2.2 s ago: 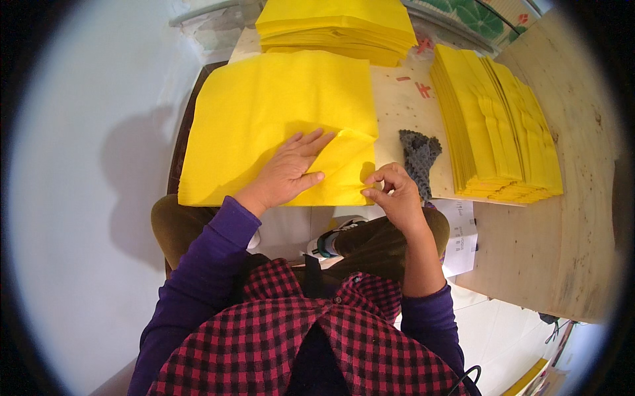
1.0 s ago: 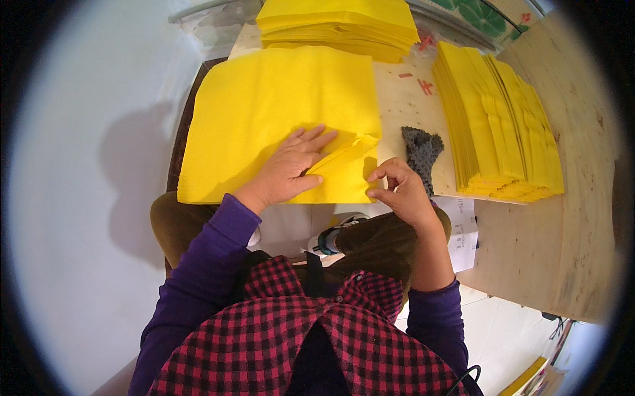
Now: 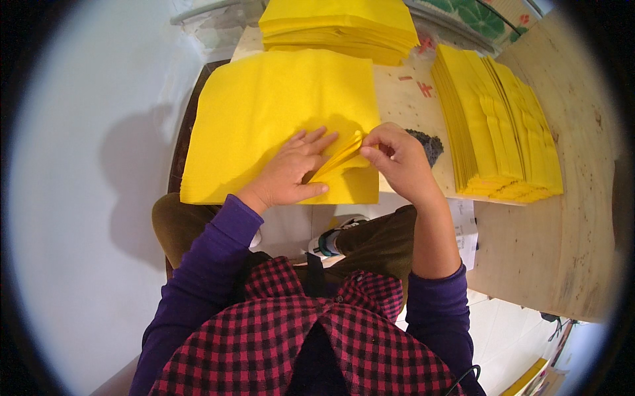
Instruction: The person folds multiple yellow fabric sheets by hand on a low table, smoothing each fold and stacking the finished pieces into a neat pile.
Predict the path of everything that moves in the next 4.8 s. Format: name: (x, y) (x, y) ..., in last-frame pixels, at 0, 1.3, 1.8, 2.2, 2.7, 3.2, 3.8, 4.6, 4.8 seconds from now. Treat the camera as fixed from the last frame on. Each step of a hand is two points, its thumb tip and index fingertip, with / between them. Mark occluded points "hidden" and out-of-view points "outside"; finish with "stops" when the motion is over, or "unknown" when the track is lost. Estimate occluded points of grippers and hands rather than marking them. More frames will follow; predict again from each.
bunch of yellow fabric sheets: (283, 122) (284, 122) (282, 121) (282, 121) (276, 121) (272, 124) (272, 117) stops
left hand: (324, 191)/(336, 157) (329, 196)/(354, 154) (330, 194)/(350, 158) (332, 189)/(349, 159) (329, 188)/(342, 160) (222, 197)/(229, 169) (205, 185)/(219, 166) (191, 167)/(196, 156) (188, 160)/(193, 151)
right hand: (370, 156)/(371, 145) (361, 175)/(381, 136) (365, 169)/(382, 131) (368, 176)/(383, 131) (360, 179)/(357, 163) (365, 172)/(362, 162) (373, 169)/(369, 162) (377, 155)/(375, 154) (380, 153)/(379, 151)

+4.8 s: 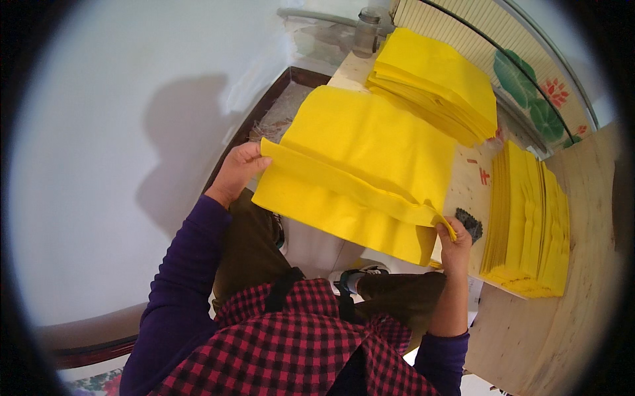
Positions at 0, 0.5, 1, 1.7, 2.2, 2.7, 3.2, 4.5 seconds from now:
left hand: (268, 160)/(275, 153) (273, 134)/(280, 131) (283, 137)/(289, 137) (279, 138)/(286, 138) (281, 142)/(286, 140) (286, 146)/(290, 138) (289, 153)/(290, 138) (274, 135)/(284, 136)
right hand: (438, 224)/(437, 222) (441, 206)/(439, 201) (450, 200)/(447, 194) (469, 235)/(471, 232) (446, 201)/(452, 203) (448, 204)/(451, 203) (445, 215)/(451, 207) (440, 229)/(451, 212)

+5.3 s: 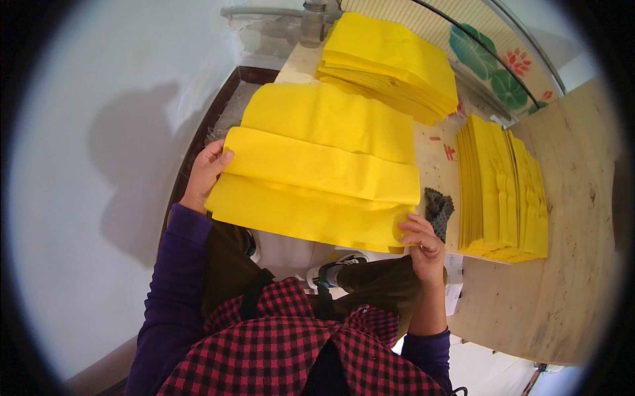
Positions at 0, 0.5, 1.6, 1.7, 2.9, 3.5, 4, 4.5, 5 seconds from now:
left hand: (228, 149)/(238, 141) (233, 164)/(237, 148) (232, 166)/(236, 150) (233, 164)/(238, 148) (236, 161)/(236, 134) (237, 156)/(241, 136) (237, 148)/(242, 138) (234, 153)/(239, 146) (236, 153)/(240, 143)
right hand: (408, 242)/(402, 240) (420, 216)/(436, 188) (406, 208)/(407, 199) (407, 202)/(408, 195) (404, 188)/(408, 179) (405, 192)/(418, 177) (405, 194)/(417, 178) (403, 193)/(416, 178) (408, 192)/(421, 177)

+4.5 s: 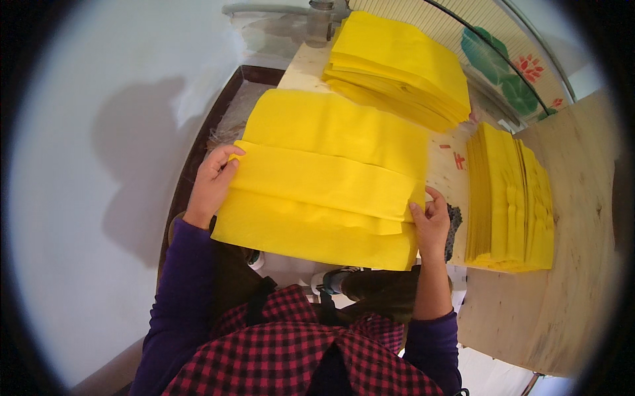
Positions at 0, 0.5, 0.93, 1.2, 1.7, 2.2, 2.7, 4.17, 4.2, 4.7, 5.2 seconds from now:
left hand: (236, 162)/(241, 154) (238, 162)/(242, 152) (239, 162)/(244, 149) (238, 163)/(243, 150) (230, 153)/(232, 137) (374, 193)/(369, 163) (264, 163)/(251, 133) (282, 169)/(273, 139) unknown
right hand: (412, 205)/(425, 189) (417, 204)/(431, 188) (296, 180)/(306, 142) (317, 180)/(343, 148) unknown

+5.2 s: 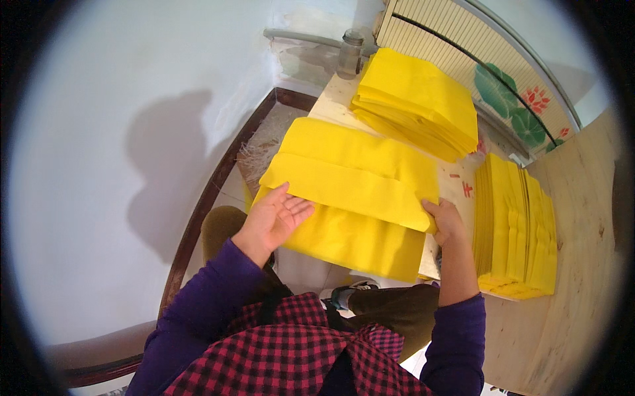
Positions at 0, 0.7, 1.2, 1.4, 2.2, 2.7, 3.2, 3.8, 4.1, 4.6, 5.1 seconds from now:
bunch of yellow fabric sheets: (353, 172) (354, 177) (353, 173) (354, 172) (351, 174) (347, 186) (346, 191) (347, 189) (343, 187) stops
left hand: (287, 183)/(303, 185) (291, 133)/(294, 136) (291, 137)/(292, 135) (287, 134)/(288, 133) (283, 148)/(287, 140) (278, 155)/(285, 152) (278, 163)/(282, 158) (283, 163)/(285, 155) (285, 164)/(286, 156) (286, 160)/(287, 146) (283, 156)/(288, 145)
right hand: (423, 198)/(419, 196) (429, 185)/(425, 188) (425, 179)/(428, 181) (428, 178)/(431, 180) (430, 191)/(429, 184) (429, 196)/(427, 192) (429, 200)/(429, 198) (444, 200)/(439, 192) (438, 181)/(438, 170) (349, 193)/(367, 161) (338, 204)/(357, 159)

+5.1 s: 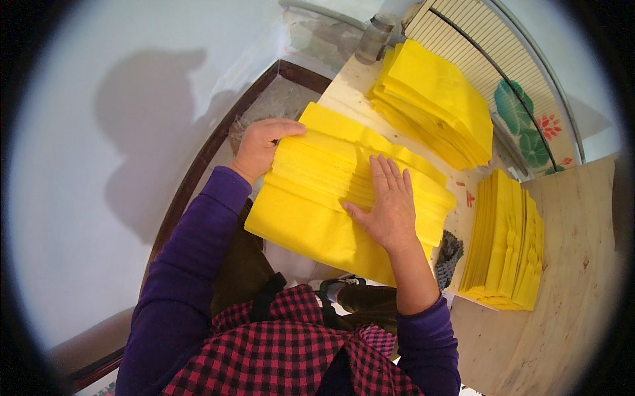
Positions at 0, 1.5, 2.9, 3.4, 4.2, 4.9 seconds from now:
left hand: (293, 142)/(302, 130) (348, 173)/(352, 144) (338, 172)/(343, 143) (338, 172)/(343, 144) (309, 153)/(301, 125) (359, 168)/(357, 139)
right hand: (350, 203)/(378, 157) (347, 202)/(375, 166) (433, 190)/(435, 188) (355, 165)/(377, 143) (403, 197)/(430, 186) (389, 191)/(410, 173)

